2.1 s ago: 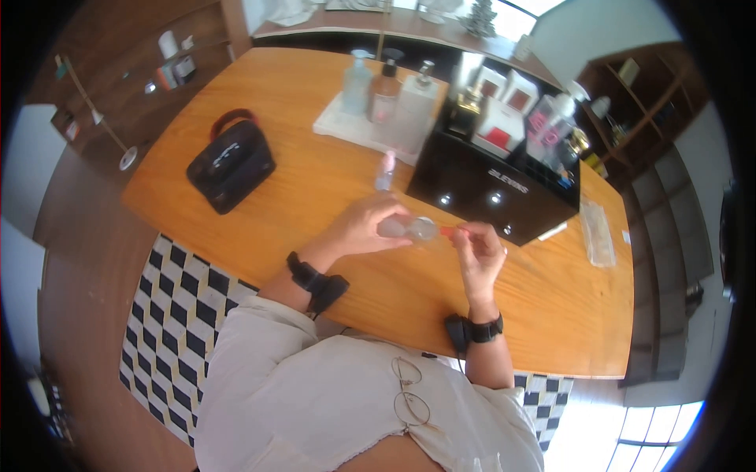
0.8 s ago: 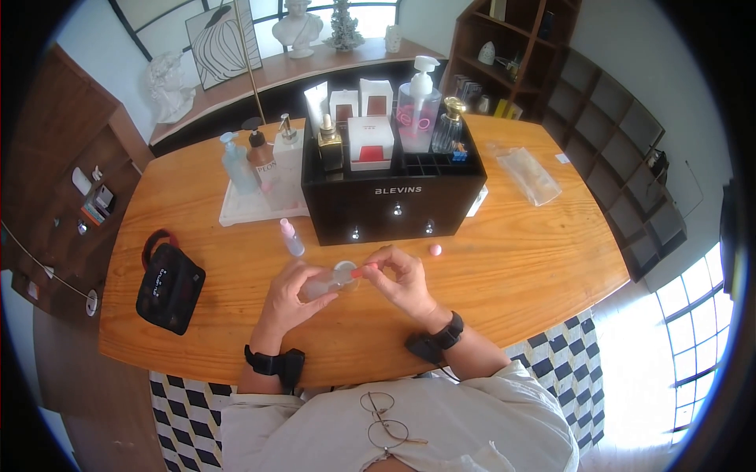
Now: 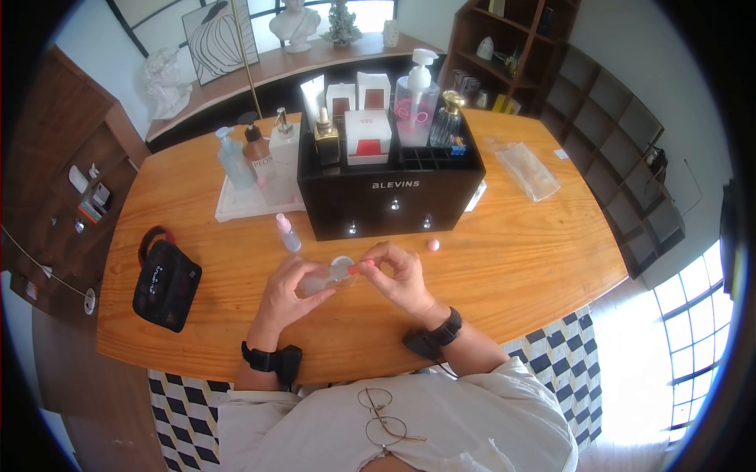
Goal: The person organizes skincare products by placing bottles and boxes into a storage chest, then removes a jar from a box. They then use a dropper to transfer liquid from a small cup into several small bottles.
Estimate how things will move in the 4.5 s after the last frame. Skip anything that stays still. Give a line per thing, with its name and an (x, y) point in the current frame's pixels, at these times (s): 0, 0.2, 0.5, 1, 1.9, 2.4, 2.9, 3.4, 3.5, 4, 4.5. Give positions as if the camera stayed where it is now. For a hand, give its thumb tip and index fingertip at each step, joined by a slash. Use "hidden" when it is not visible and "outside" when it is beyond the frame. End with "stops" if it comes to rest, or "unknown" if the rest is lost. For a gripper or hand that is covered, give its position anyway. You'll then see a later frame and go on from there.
dropper with red bulb: (352, 270) (352, 270) (350, 269) (349, 267) (356, 260) (357, 258) (358, 257) (359, 257) (360, 257) (359, 257) (372, 244)
right hand: (361, 265)/(364, 261) (361, 266)/(363, 261) (360, 264)/(365, 260) (361, 261)/(363, 258) (373, 249)/(374, 247) (374, 245)/(375, 244) (374, 244)/(376, 242) (376, 243)/(378, 241) (376, 242)/(378, 242) (377, 242)/(378, 242) (392, 226)/(389, 228)

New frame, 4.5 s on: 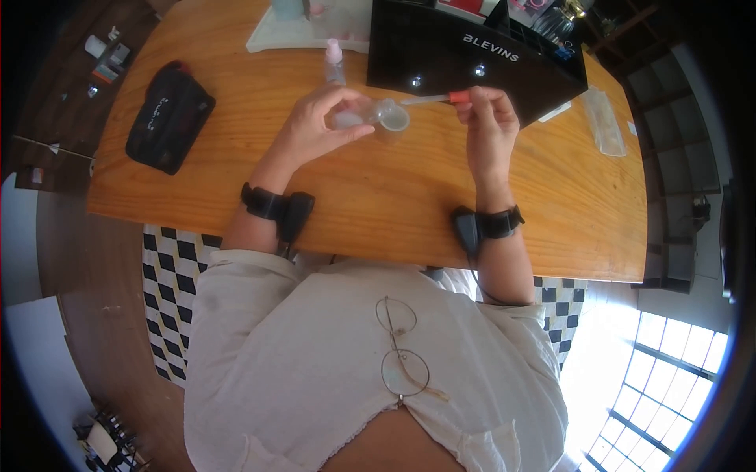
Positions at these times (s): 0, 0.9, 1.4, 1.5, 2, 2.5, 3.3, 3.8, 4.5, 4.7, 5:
small clear open bottle: (358, 114) (361, 99) (371, 88) (377, 85) (371, 89) (370, 92) (370, 91) (368, 90) (362, 84) stops
dropper with red bulb: (448, 98) (422, 112) (415, 116) (414, 117) (406, 116) stops
left hand: (371, 129)/(361, 103) (366, 110)/(360, 92) (368, 90)/(374, 78) (375, 87)/(382, 76) (368, 94)/(377, 83) (368, 98)/(378, 87) (367, 97)/(378, 85) (364, 90)/(376, 83) (353, 82)/(374, 73) stops
right hand: (477, 89)/(470, 90) (439, 97)/(440, 100) (424, 108)/(426, 105) (423, 109)/(424, 105) (420, 106)/(421, 103) (422, 105)/(424, 102) (422, 103)/(424, 102) (449, 97)/(455, 98) (496, 136)/(507, 129) (496, 133)/(503, 126) (451, 107)/(455, 95)

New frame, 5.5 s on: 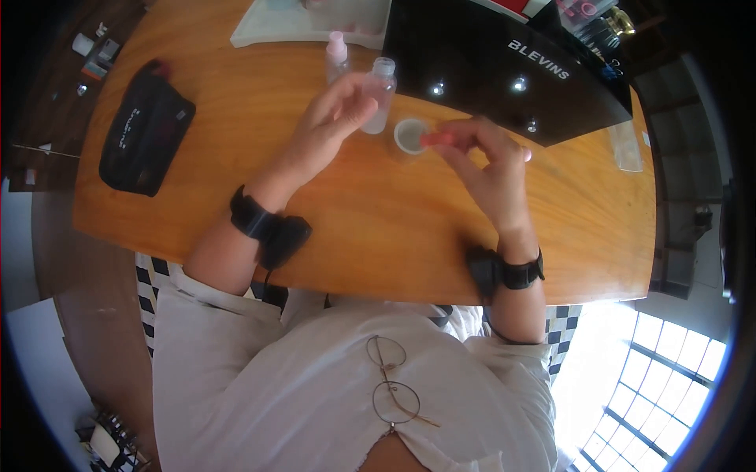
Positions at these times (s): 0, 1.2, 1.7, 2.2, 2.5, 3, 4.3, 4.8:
dropper with red bulb: (426, 139) (440, 137) (439, 138) (442, 139) (441, 141) (440, 146) (432, 157) (427, 162)
small translucent cup: (411, 137) (411, 137) (411, 137) (411, 137) (411, 137) (414, 140) (412, 162) (413, 165)
left hand: (372, 98)/(385, 83) (385, 123)/(384, 93) (387, 130)/(386, 84) (381, 142)/(383, 114) (393, 160)/(401, 119) (401, 166)/(416, 116) (393, 178)/(415, 137) (390, 182)/(415, 137)
right hand: (442, 144)/(445, 129) (443, 154)/(460, 137) (441, 156)/(460, 138) (442, 155)/(461, 141) (444, 158)/(461, 145) (443, 159)/(462, 150) (438, 162)/(454, 167) (430, 169)/(449, 171)

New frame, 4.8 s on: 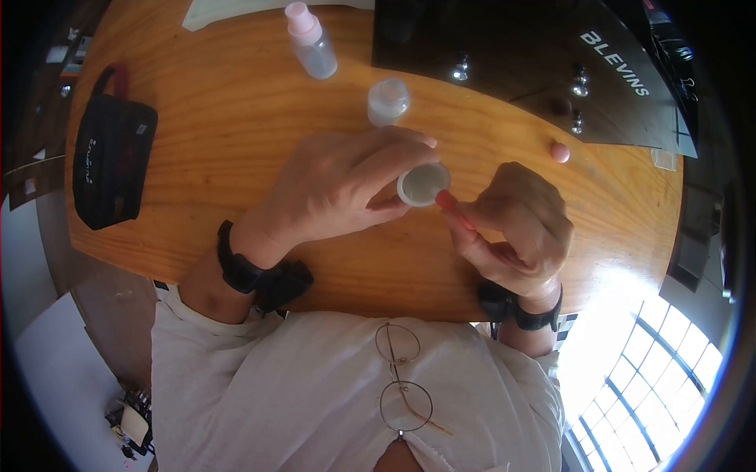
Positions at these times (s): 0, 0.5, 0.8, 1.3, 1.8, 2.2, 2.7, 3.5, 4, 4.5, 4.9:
small clear open bottle: (387, 103) (387, 103) (387, 103) (387, 103) (387, 103) (386, 107) (387, 111) (387, 126) (388, 128) (388, 131) (384, 115)
dropper with red bulb: (443, 197) (437, 197) (433, 195) (443, 196) (487, 179) (510, 181) (528, 188) (511, 182) (505, 181) (501, 189) (506, 177)
small translucent cup: (423, 183) (423, 183) (424, 184) (421, 176) (429, 167) stops
left hand: (394, 197)/(427, 150) (395, 199)/(426, 153) (396, 200)/(426, 153) (406, 196)/(427, 143) (381, 156)/(372, 123) (382, 124)/(362, 80) (390, 135)/(399, 94) (387, 143)/(409, 102) (391, 147)/(414, 107) (392, 150)/(415, 109) (392, 143)/(396, 98)
right hand: (445, 207)/(472, 216) (439, 214)/(464, 213) (439, 215)/(460, 209) (456, 208)/(472, 199) (514, 181)/(528, 181) (545, 185)/(555, 180) (561, 199)/(572, 191) (544, 194)/(558, 190) (536, 194)/(548, 193) (536, 203)/(542, 200) (540, 190)/(550, 189)

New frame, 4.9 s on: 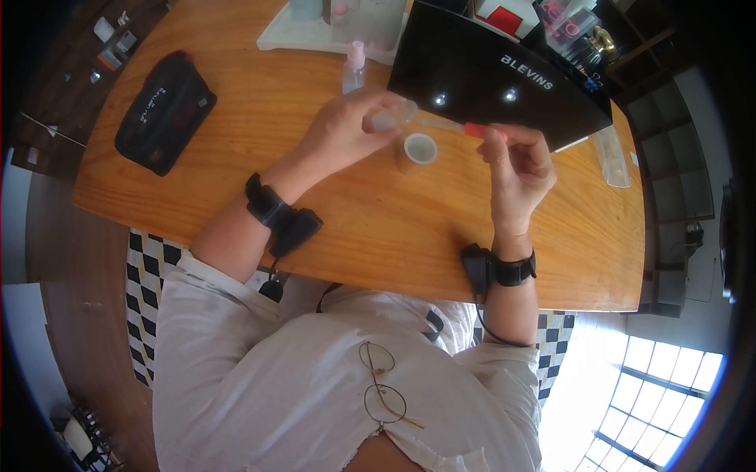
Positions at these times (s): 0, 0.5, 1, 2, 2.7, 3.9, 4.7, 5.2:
dropper with red bulb: (464, 129) (437, 149) (429, 153) (430, 154) (470, 135) (457, 127) (465, 132) (431, 152)
right hand: (484, 132)/(491, 134) (448, 139)/(455, 136) (435, 146)/(441, 143) (439, 145)/(446, 144) (495, 122)/(495, 125) (478, 125)/(482, 125) (487, 125)/(489, 127) (437, 143)/(446, 141)

